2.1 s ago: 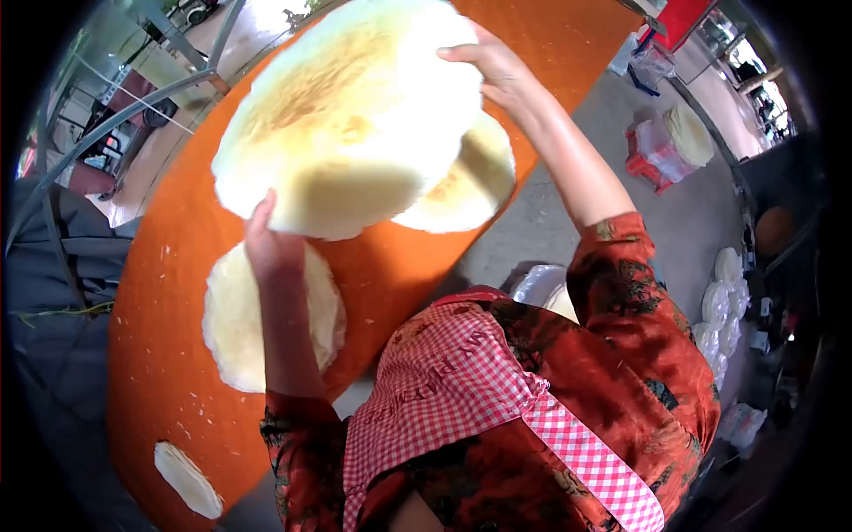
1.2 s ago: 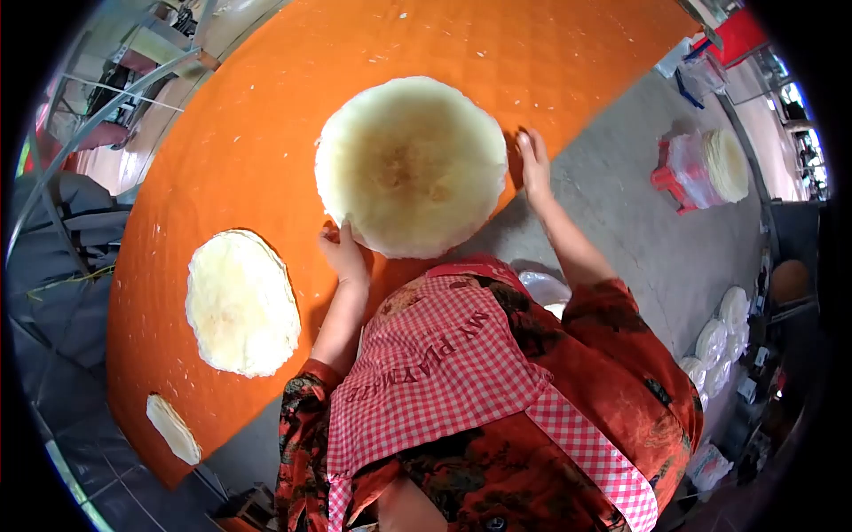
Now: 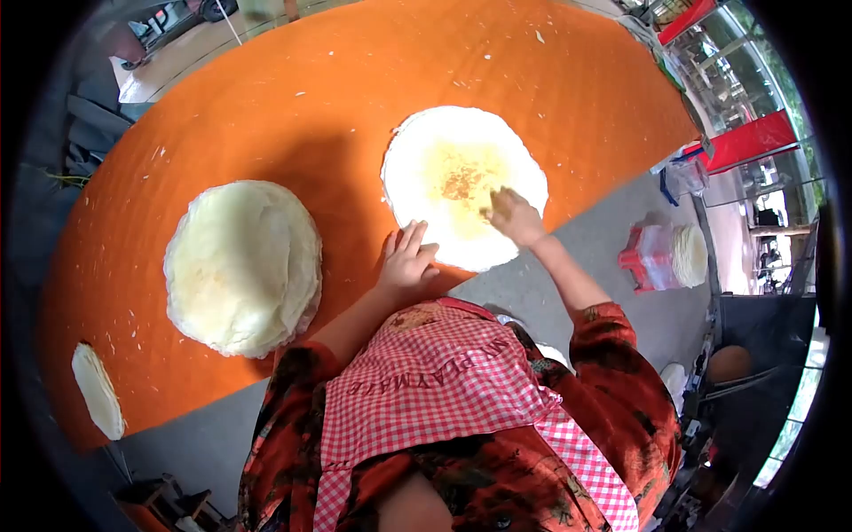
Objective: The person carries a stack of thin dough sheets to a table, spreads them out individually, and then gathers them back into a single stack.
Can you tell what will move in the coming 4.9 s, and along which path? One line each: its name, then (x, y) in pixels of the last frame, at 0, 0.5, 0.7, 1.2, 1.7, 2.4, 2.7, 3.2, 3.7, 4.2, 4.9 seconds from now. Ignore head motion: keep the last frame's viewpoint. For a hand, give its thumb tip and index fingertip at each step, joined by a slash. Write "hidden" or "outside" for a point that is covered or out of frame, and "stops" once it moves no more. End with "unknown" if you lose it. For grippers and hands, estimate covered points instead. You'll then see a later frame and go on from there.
left hand: (437, 272)/(437, 245) (431, 277)/(426, 251) (431, 272)/(427, 245) (423, 266)/(418, 238) (416, 265)/(409, 240) (416, 240)/(407, 221) (411, 234)/(402, 218) (394, 202)/(381, 183) (417, 175)/(382, 140) (414, 169)/(414, 168) (413, 181)/(410, 180)
right hand: (490, 210)/(497, 189) (456, 111)/(462, 96) (447, 118)/(446, 108) (432, 128)/(412, 121) (430, 120)/(420, 120) (438, 124)/(424, 131) (436, 124)/(425, 128) (441, 117)/(423, 117) (465, 110)/(456, 109) (486, 171)/(485, 166) (520, 223)/(518, 217)

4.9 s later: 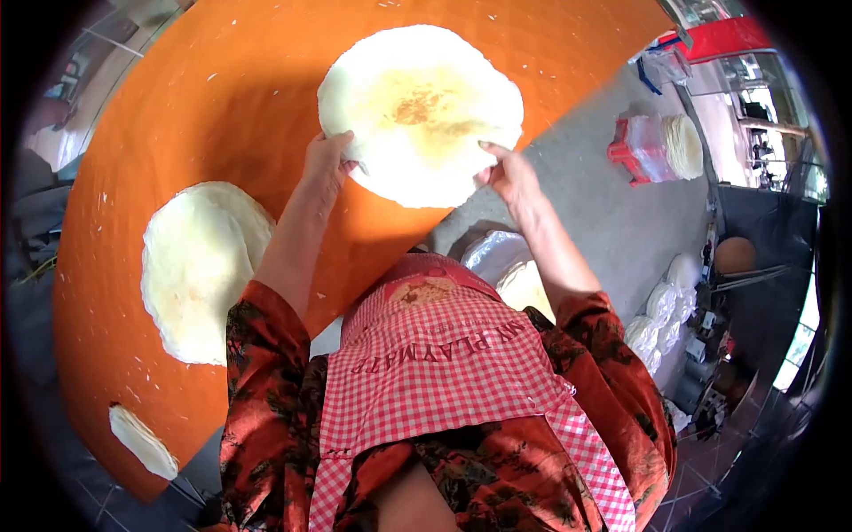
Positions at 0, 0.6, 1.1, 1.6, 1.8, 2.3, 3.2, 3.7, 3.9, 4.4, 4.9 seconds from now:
browned round dough sheets: (419, 114) (422, 112) (423, 112) (424, 112) (437, 88) (422, 117) stops
left hand: (351, 129)/(349, 127) (366, 156)/(357, 154) (381, 137)/(372, 138) (378, 133)/(375, 128) (365, 118)/(364, 114) (362, 160)/(355, 158) (372, 138)/(364, 136) (365, 152)/(355, 146) (368, 150)/(351, 146) (367, 159)/(341, 155) (346, 142)/(312, 135)
right hand: (490, 144)/(486, 137) (485, 151)/(488, 149) (491, 177)/(489, 190) (505, 126)/(496, 123) (517, 114)/(517, 101) (492, 150)/(495, 142) (474, 188)/(458, 204) (497, 144)/(485, 149) (487, 138)/(488, 150) (493, 138)/(497, 128) (546, 131)/(537, 136)

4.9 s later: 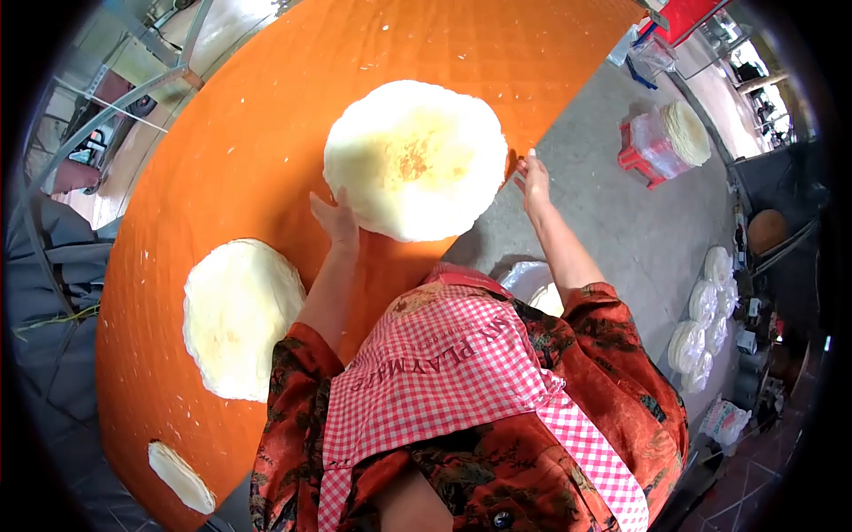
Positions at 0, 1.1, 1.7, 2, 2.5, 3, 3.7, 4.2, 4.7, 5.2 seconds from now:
pale round dough sheets: (240, 319) (240, 319) (240, 319) (240, 319) (238, 324) (240, 325) (256, 145) (243, 319) (260, 300) (220, 294)
left hand: (347, 195)/(319, 192) (393, 182)/(365, 156) (293, 351)/(293, 348) (258, 415)/(256, 406) (214, 404)/(223, 387) (230, 392)/(229, 381) (237, 394)/(241, 386) (238, 390)/(242, 387) (241, 394)/(232, 388) (255, 408)/(256, 404)
right hand: (526, 151)/(521, 157) (445, 146)/(445, 116) (320, 266)/(308, 243) (263, 380)/(246, 372) (245, 368)/(241, 362) (215, 399)/(210, 370) (171, 127)/(186, 131) (231, 380)/(233, 373) (208, 331)/(205, 320) (230, 364)/(225, 359)

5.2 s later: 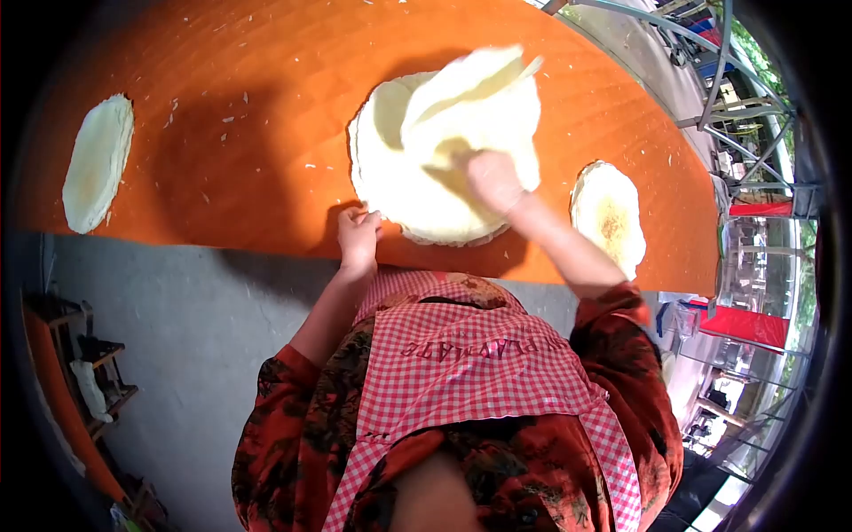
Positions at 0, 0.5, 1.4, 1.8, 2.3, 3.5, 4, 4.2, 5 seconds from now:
pale round dough sheets: (473, 117) (462, 87) (442, 148) (442, 152) (442, 152) (591, 15) (451, 151) (450, 146) (445, 147)
left hand: (376, 212)/(364, 208) (409, 224)/(407, 220) (433, 219)/(418, 204) (433, 213)/(420, 205) (439, 216)/(421, 206) (428, 212)/(418, 211) (419, 223)/(414, 209) (416, 226)/(414, 213) (405, 209)/(416, 206)
right hand: (469, 168)/(466, 159) (516, 104)/(510, 101) (465, 204)/(457, 195) (458, 220)/(452, 200) (460, 214)/(452, 195) outside (468, 206)/(463, 189) (467, 200)/(467, 186) (496, 153)/(483, 138)

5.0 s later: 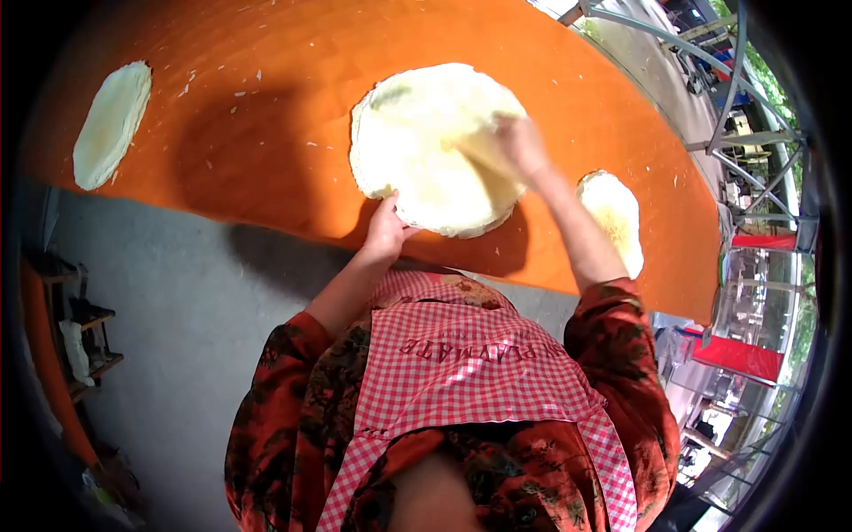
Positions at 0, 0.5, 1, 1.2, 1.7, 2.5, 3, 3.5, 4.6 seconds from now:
left hand: (398, 192)/(409, 191) (422, 217)/(412, 198) (420, 202)/(412, 194) (424, 198)/(412, 193) (423, 201)/(412, 193) (418, 216)/(410, 192) (420, 201)/(411, 190) stops
right hand: (491, 142)/(480, 128) (450, 197)/(445, 184) (444, 195)/(441, 184) (441, 188)/(441, 182) (416, 188)/(416, 165) (443, 189)/(443, 176) (457, 177)/(448, 170) (450, 195)/(446, 182) (444, 185)/(443, 179)

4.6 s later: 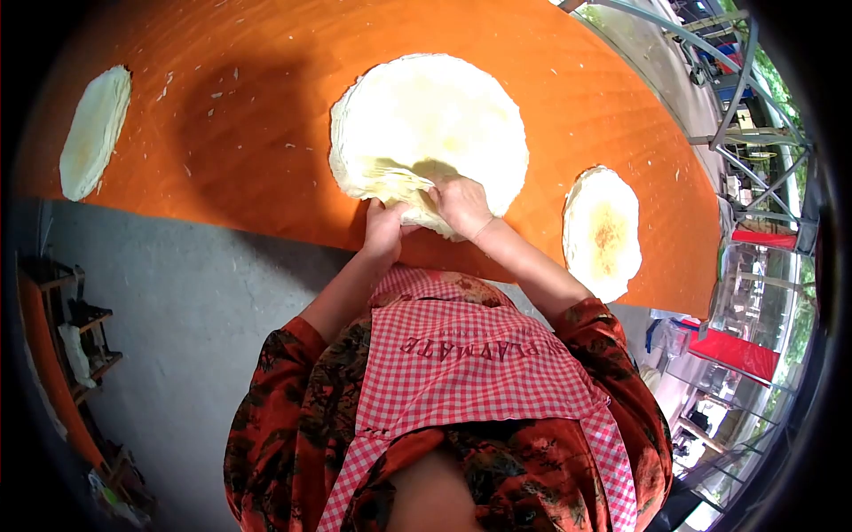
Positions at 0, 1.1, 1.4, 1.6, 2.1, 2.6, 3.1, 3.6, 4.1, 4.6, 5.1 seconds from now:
pale round dough sheets: (431, 136) (554, 14) (508, 20) (434, 137) (455, 130) (447, 153) (443, 165) (449, 158) (484, 174) (474, 187) (478, 189)
left hand: (407, 200)/(400, 188) (408, 199)/(395, 198) (367, 187)/(387, 183) (362, 188)/(377, 187) (357, 169)/(396, 169) (402, 182)/(390, 159) (382, 196)/(380, 168) (387, 184)/(384, 169) (343, 107)/(369, 103) (387, 154)/(405, 157) (422, 168)/(412, 163)
right hand: (429, 190)/(429, 182) outside (519, 80)/(518, 64) (439, 182)/(431, 160) (473, 201)/(464, 171) (481, 241)/(494, 227) (508, 196)/(503, 197) (520, 236)/(532, 214) (569, 209)/(572, 193) (534, 134)/(537, 118) (527, 257)/(518, 266)

